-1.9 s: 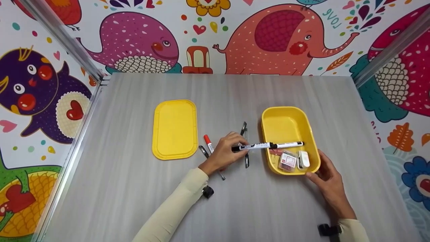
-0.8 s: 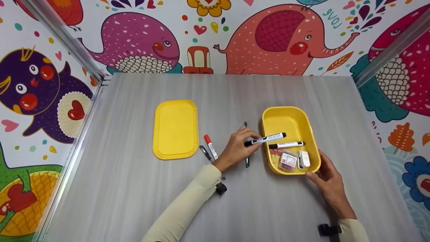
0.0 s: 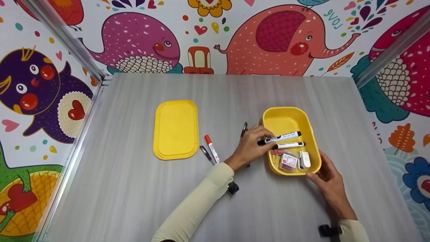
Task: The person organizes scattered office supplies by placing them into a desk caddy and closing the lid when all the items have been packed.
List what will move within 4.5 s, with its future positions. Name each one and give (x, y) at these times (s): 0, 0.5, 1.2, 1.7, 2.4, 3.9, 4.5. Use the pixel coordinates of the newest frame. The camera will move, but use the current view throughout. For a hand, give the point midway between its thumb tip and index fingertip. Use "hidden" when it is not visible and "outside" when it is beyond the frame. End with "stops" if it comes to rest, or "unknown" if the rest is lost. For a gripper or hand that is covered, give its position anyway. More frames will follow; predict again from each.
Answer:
white marker with black cap: (279, 138) (286, 138) (295, 136) (296, 141) (277, 129) stops
left hand: (274, 143) (281, 144) (289, 142) (290, 141) (286, 141) (262, 148) (244, 150)

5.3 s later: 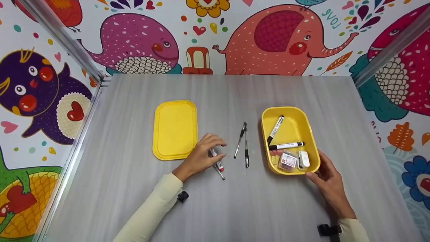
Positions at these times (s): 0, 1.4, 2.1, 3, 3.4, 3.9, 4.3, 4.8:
white marker with red cap: (214, 153) (214, 153) (216, 151) (219, 150) (221, 149) (225, 151) (230, 151) (233, 146)
left hand: (226, 154) (214, 153) (214, 152) (215, 151) (216, 152) (219, 155) (224, 156) (228, 152)

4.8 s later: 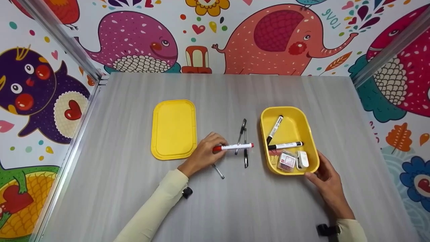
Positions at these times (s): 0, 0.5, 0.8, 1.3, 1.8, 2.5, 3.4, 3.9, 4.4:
white marker with red cap: (233, 147) (239, 145) (242, 143) (253, 141) (264, 140) (269, 140) (278, 139) (282, 139) (287, 137)
left hand: (227, 152) (232, 149) (236, 148) (247, 146) (257, 146) (263, 145) (271, 144) (275, 144) (280, 144)

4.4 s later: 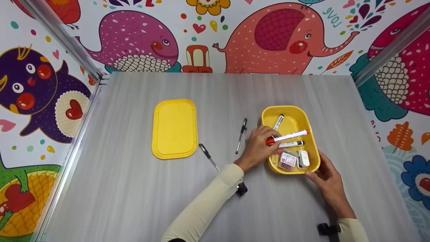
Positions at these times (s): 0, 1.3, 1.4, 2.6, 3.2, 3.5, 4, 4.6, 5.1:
white marker with red cap: (288, 136) (281, 130) stops
left hand: (281, 143) (277, 141) (276, 141) (252, 148) (241, 154) (236, 156) (230, 159) (219, 161) (213, 162)

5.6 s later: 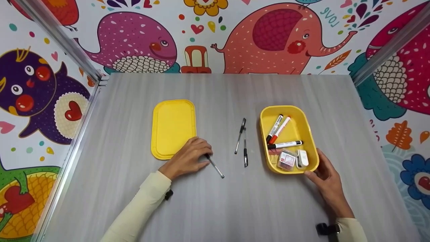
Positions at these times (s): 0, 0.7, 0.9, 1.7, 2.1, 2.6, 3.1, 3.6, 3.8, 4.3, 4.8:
clear pen with black cap: (212, 161) (213, 161) (215, 162) (219, 162) (222, 159) (224, 155) (228, 153) (234, 151) (236, 150) (244, 147) (252, 146)
left hand: (211, 162) (210, 162) (211, 162) (214, 163) (216, 162) (219, 160) (223, 159) (228, 157) (231, 156) (239, 153) (247, 152)

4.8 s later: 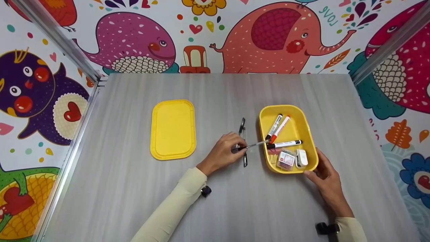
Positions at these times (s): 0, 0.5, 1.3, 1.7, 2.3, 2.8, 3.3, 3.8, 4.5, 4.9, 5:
clear pen with black cap: (251, 146) (258, 144) (273, 142) (280, 139) (287, 137) (292, 135) (284, 136) (271, 135) stops
left hand: (246, 152) (254, 150) (267, 147) (274, 146) (281, 144) (285, 141) (284, 140) (279, 140) (267, 140) (259, 141) (257, 141)

